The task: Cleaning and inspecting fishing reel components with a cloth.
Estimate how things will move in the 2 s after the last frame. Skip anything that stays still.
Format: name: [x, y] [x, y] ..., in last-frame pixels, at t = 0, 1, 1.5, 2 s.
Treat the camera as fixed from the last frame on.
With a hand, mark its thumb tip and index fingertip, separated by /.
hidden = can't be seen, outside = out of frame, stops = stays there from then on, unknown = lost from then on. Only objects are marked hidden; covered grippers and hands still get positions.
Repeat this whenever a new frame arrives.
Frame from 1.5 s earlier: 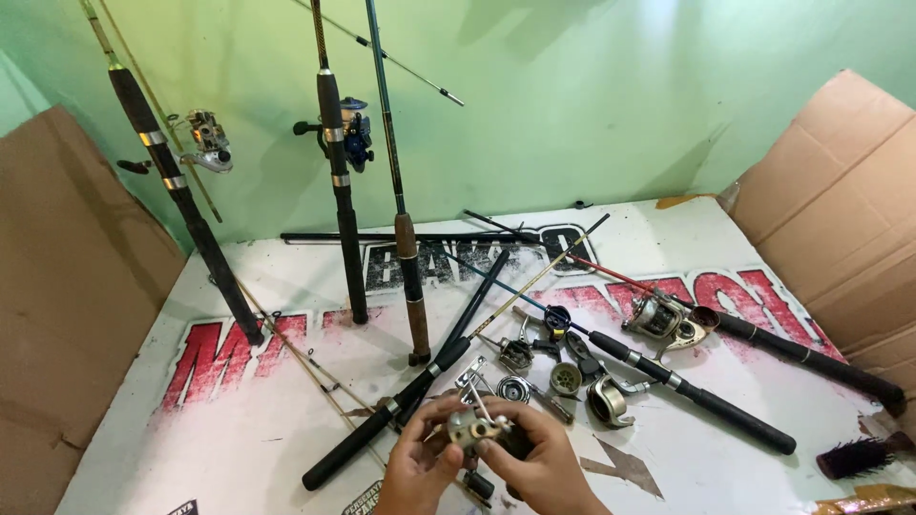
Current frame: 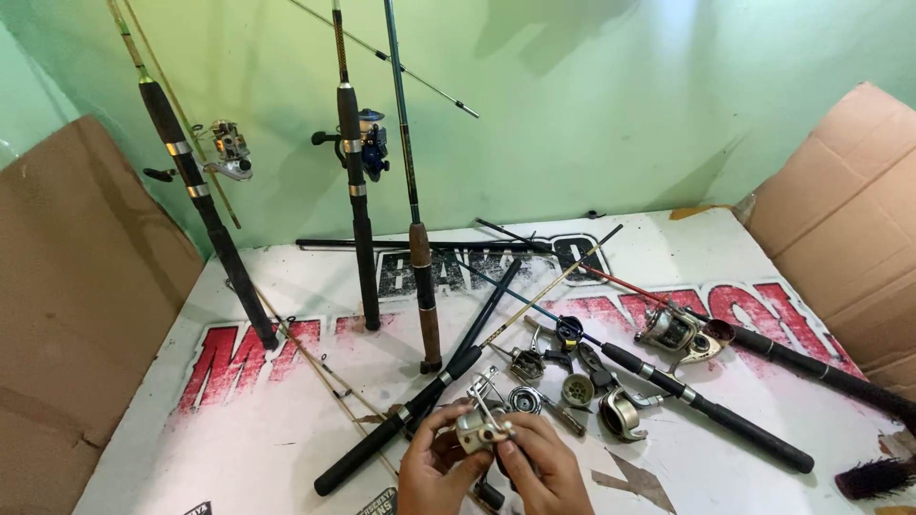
silver spinning reel body: [478, 428] [462, 414] [461, 418] [468, 422]
left hand: [489, 460]/[465, 413] [470, 440]/[449, 425] [472, 441]/[445, 427] [487, 458]/[458, 428]
right hand: [504, 447]/[488, 434] [491, 466]/[487, 424] [494, 476]/[493, 423] [496, 476]/[486, 424]

